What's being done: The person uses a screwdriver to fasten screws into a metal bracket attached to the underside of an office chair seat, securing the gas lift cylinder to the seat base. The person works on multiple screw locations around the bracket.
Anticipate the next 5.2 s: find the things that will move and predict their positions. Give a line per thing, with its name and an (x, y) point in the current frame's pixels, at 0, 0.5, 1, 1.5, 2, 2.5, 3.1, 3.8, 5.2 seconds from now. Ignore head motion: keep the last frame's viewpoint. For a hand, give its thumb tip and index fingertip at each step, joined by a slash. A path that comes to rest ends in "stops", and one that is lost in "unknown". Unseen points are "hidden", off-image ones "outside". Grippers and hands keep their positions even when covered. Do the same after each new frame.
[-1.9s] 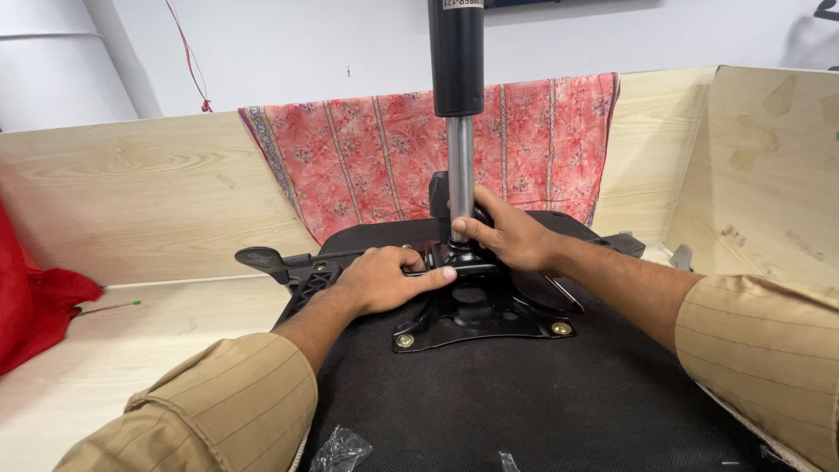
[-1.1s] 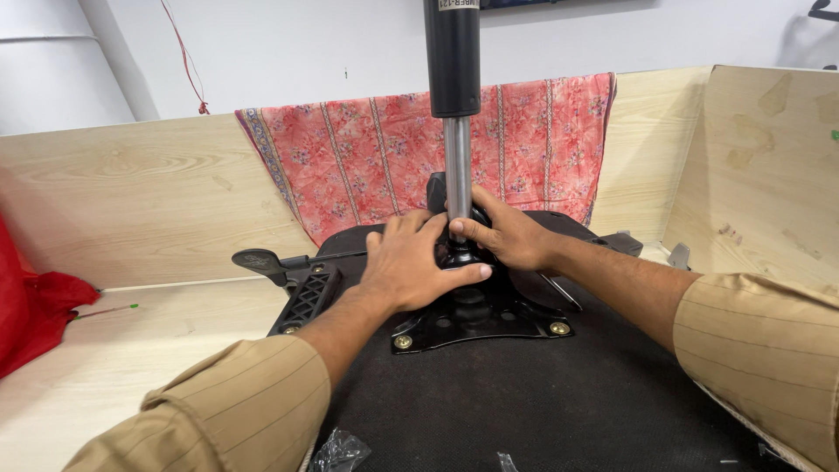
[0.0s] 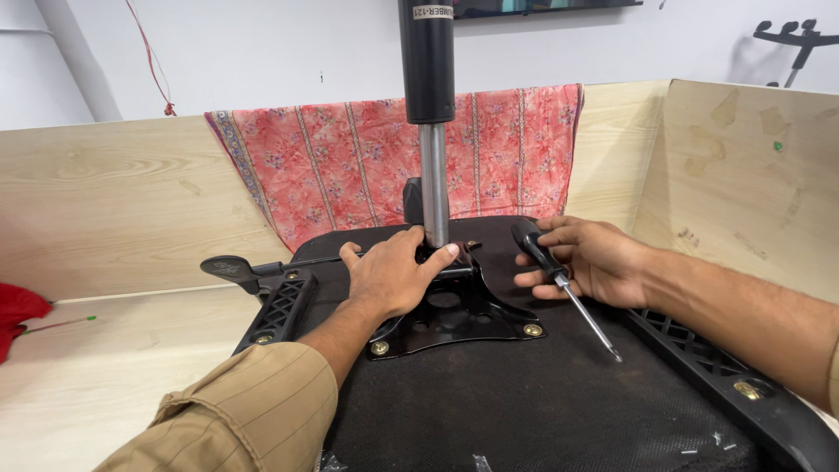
black-handled screwdriver: (556, 273) (566, 276) (582, 271) (589, 243) (546, 209) (545, 218) (549, 215) (540, 215) (537, 222)
right hand: (545, 229)/(533, 225) (550, 223)/(544, 219) (563, 201)/(553, 228) (574, 149)/(561, 167) (560, 85)/(533, 122) (559, 100)/(532, 136) (569, 99)/(538, 134) (527, 108)/(525, 136) (524, 89)/(528, 129)

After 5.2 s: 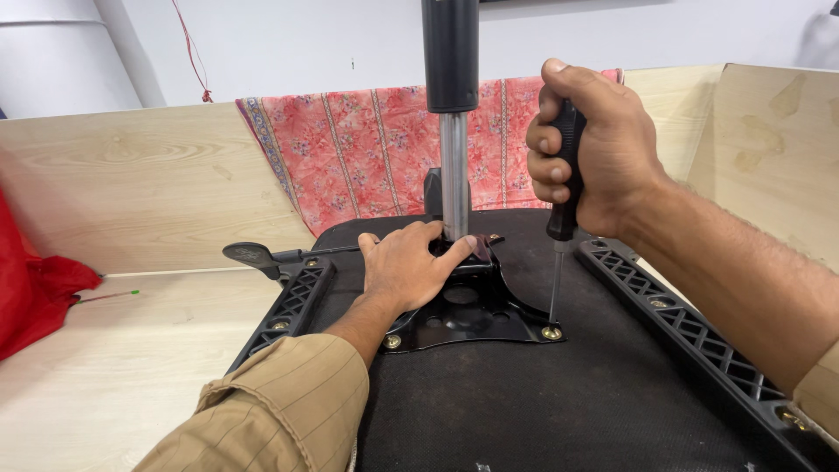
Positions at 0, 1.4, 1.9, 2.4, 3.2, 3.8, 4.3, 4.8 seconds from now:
right hand: (555, 70)/(557, 114) (538, 80)/(528, 114) (531, 75)/(529, 120) (556, 71)/(531, 107) (548, 82)/(543, 100) (550, 76)/(543, 114) (558, 59)/(533, 96) (538, 75)/(522, 103)

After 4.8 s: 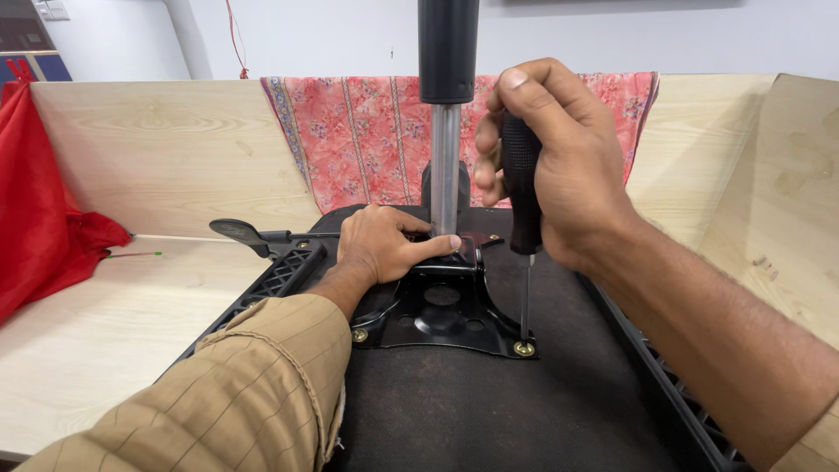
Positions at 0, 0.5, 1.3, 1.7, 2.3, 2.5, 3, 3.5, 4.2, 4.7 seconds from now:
black-handled screwdriver: (526, 220) (540, 221) (518, 216) (497, 223) (515, 226) (522, 218) (519, 226) (528, 220) (538, 223) (521, 222)
brass screw: (524, 349) (516, 342) (502, 340) stops
right hand: (510, 75)/(494, 104) (563, 54)/(545, 112) (510, 60)/(510, 109) (486, 76)/(474, 125) (526, 61)/(507, 119) (527, 62)/(513, 106) (519, 64)/(512, 118) (534, 66)/(519, 105) (555, 70)/(543, 105) (520, 60)/(505, 109)

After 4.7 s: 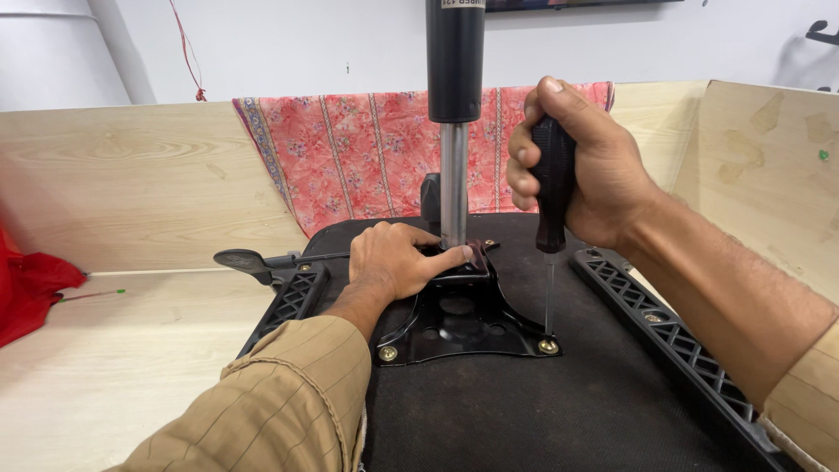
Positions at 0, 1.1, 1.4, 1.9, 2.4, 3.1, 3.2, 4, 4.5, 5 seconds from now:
right hand: (546, 76)/(530, 121) (562, 91)/(545, 119) (582, 84)/(558, 126) (578, 77)/(561, 118) (580, 80)/(560, 126) (557, 80)/(540, 125) (543, 87)/(532, 123) (571, 76)/(550, 123) (574, 70)/(564, 129) (560, 76)/(539, 114)

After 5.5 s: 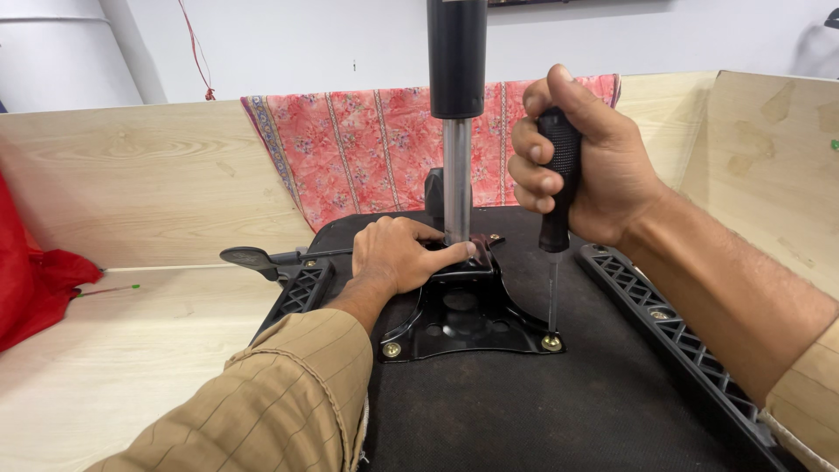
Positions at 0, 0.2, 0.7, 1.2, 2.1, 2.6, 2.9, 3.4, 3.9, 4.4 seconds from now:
right hand: (552, 67)/(535, 119) (563, 74)/(545, 112) (574, 59)/(552, 111) (548, 68)/(546, 118) (556, 68)/(540, 114) (565, 67)/(562, 108) (555, 76)/(542, 114) (573, 62)/(552, 116) (552, 77)/(545, 115) (544, 78)/(532, 117)

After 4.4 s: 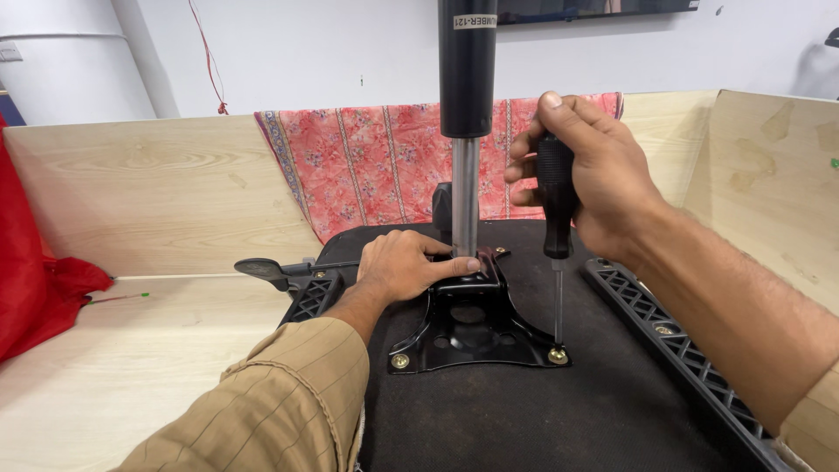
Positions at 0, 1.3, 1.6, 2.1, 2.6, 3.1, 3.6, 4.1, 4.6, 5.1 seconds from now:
black-handled screwdriver: (558, 236) (571, 240) (566, 240) (567, 242) (569, 238) (573, 232) (566, 228) (565, 223) (571, 219) (576, 226)
brass screw: (557, 355) (556, 355) (553, 354) (557, 361) (567, 369) (562, 365) (562, 363) (563, 354) (567, 355) (577, 362)
left hand: (479, 270)/(447, 260) (478, 272)/(445, 259) (480, 272)/(445, 258) (478, 268)/(441, 258) (480, 268)/(440, 262) (472, 267)/(434, 269) (468, 264)/(431, 268) (474, 255)/(436, 258) (471, 261)/(438, 266) (479, 264)/(438, 283)
right hand: (550, 100)/(538, 136) (559, 94)/(568, 139) (546, 101)/(559, 143) (549, 96)/(554, 137) (554, 90)/(557, 113) (580, 87)/(565, 116) (574, 80)/(553, 113) (567, 81)/(549, 108) (582, 76)/(554, 104) (585, 84)/(563, 98)

